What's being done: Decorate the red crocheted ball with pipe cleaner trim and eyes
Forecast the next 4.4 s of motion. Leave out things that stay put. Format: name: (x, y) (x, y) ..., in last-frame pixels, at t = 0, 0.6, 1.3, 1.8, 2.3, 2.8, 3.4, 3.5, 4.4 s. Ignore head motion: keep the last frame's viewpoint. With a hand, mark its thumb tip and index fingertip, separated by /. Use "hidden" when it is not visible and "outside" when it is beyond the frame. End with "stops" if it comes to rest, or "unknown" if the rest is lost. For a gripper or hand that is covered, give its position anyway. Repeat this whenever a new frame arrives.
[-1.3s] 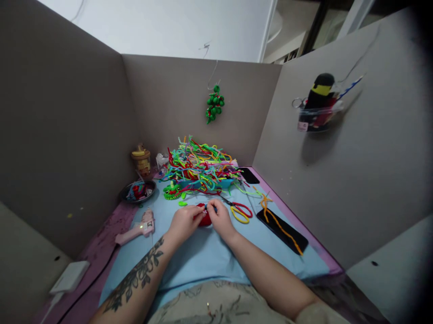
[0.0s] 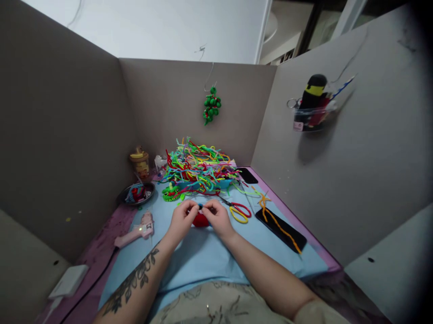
blue pipe cleaner: (204, 208) (207, 218) (203, 206) (203, 208) (204, 209) (204, 211) (206, 221) (205, 221) (200, 226)

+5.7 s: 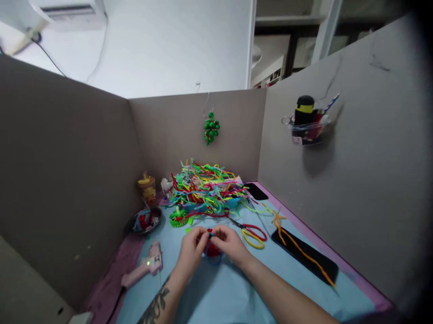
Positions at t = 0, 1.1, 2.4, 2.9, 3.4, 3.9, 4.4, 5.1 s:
blue pipe cleaner: (213, 260) (223, 234) (224, 248) (220, 253) (218, 254) (214, 258) (167, 272) (194, 223)
black craft eye with blue trim: (210, 234) (235, 213) (215, 238) (213, 236) (211, 239) (210, 241) (133, 256) (182, 222)
left hand: (208, 235)/(209, 240) (226, 256)/(227, 250) (212, 240)/(214, 243) (211, 237)/(212, 242) (213, 239)/(215, 242) (207, 245)/(211, 248) (134, 255)/(137, 255) (182, 221)/(181, 228)
right hand: (210, 240)/(213, 239) (235, 213)/(238, 214) (218, 240)/(218, 240) (214, 240)/(217, 241) (214, 245)/(217, 249) (210, 246)/(213, 250) (193, 241)/(194, 246) (246, 245)/(248, 243)

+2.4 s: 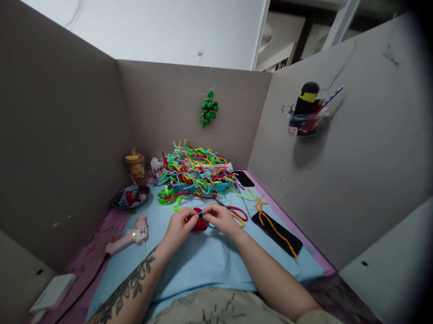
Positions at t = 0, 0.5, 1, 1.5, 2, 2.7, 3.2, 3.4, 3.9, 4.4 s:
blue pipe cleaner: (208, 223) (204, 227) (202, 228) (198, 231) (152, 241) (182, 200) (175, 207) (178, 210) (185, 215) (164, 209)
black craft eye with blue trim: (201, 214) (199, 213) (197, 215) (195, 217) (117, 226) (169, 198) (162, 202) (163, 201) (171, 213) (154, 209)
red and yellow scissors: (234, 214) (234, 214) (234, 214) (234, 214) (234, 214) (230, 215) (178, 234) (180, 236) (185, 231) (166, 223)
left hand: (198, 216)/(200, 219) (197, 213)/(197, 218) (199, 215)/(200, 218) (192, 220)/(196, 222) (118, 224)/(121, 225) (169, 197)/(169, 203) (162, 201)/(162, 208) (162, 202)/(162, 208) (172, 215)/(170, 221) (155, 210)/(153, 217)
right hand: (204, 217)/(203, 216) (200, 216)/(203, 217) (199, 220)/(201, 224) (195, 221)/(197, 225) (179, 215)/(180, 220) (228, 223)/(230, 221) (174, 234)/(177, 244) (177, 234)/(179, 244) (177, 231)/(184, 240) (161, 227)/(171, 230)

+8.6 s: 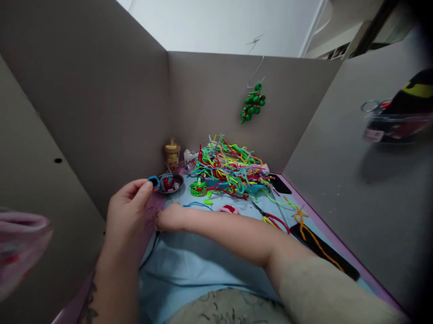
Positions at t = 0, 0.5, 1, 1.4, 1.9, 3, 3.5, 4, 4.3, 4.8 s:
black craft eye with blue trim: hidden (155, 190) (186, 203) (181, 202) (192, 206) (199, 217) (199, 217) (198, 216) (195, 212) (150, 190)
pink hot glue gun: hidden (193, 211) (219, 198) (215, 209) (240, 199) (228, 223) (228, 224) (227, 224) (223, 224) (166, 212)
right hand: (162, 229)/(163, 228) (192, 237)/(184, 229) (213, 220)/(215, 217) (222, 222)/(223, 204) (235, 214)/(234, 217) (222, 240)/(213, 229) (222, 240)/(211, 224) (222, 240)/(214, 233) (218, 238)/(215, 236) (169, 215)/(169, 215)

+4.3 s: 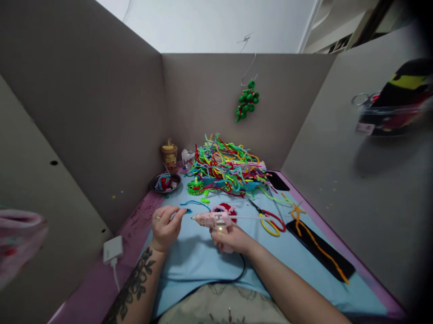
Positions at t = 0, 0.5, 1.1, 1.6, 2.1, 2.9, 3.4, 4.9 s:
black craft eye with blue trim: (188, 211) (142, 189) (225, 202) (238, 203) (243, 200) (237, 209) stops
pink hot glue gun: (216, 221) (162, 211) (172, 205) stops
left hand: (178, 213)/(184, 210) (139, 193)/(139, 191) (221, 203)/(221, 202) (239, 205)/(235, 204) (233, 209)/(229, 203) (233, 222)/(226, 196) (236, 216)/(229, 192) (231, 219)/(235, 197)
right hand: (211, 234)/(209, 233) (164, 213)/(164, 214) (234, 209)/(233, 209) (241, 205)/(239, 206) (246, 202)/(245, 204) (241, 210)/(239, 212) (238, 209)/(235, 210) (237, 213)/(232, 210)

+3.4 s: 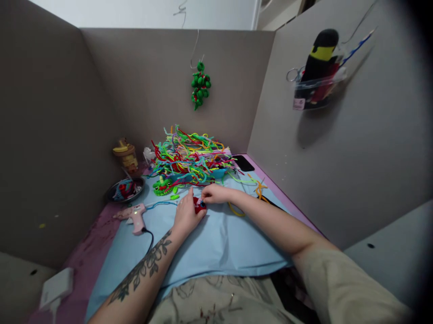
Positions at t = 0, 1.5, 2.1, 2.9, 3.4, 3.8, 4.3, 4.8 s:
left hand: (204, 210)/(194, 188) (199, 215)/(200, 191) (198, 214)/(199, 191) (197, 215)/(200, 192) (196, 213)/(195, 189) (178, 214)/(183, 199) (179, 219)/(185, 213) (130, 257)/(130, 241)
right hand: (205, 202)/(203, 203) (204, 207)/(199, 205) (202, 206)/(199, 206) (202, 206)/(198, 208) (205, 204)/(202, 202) (209, 204)/(198, 199) (213, 205)/(203, 200) (254, 219)/(250, 213)

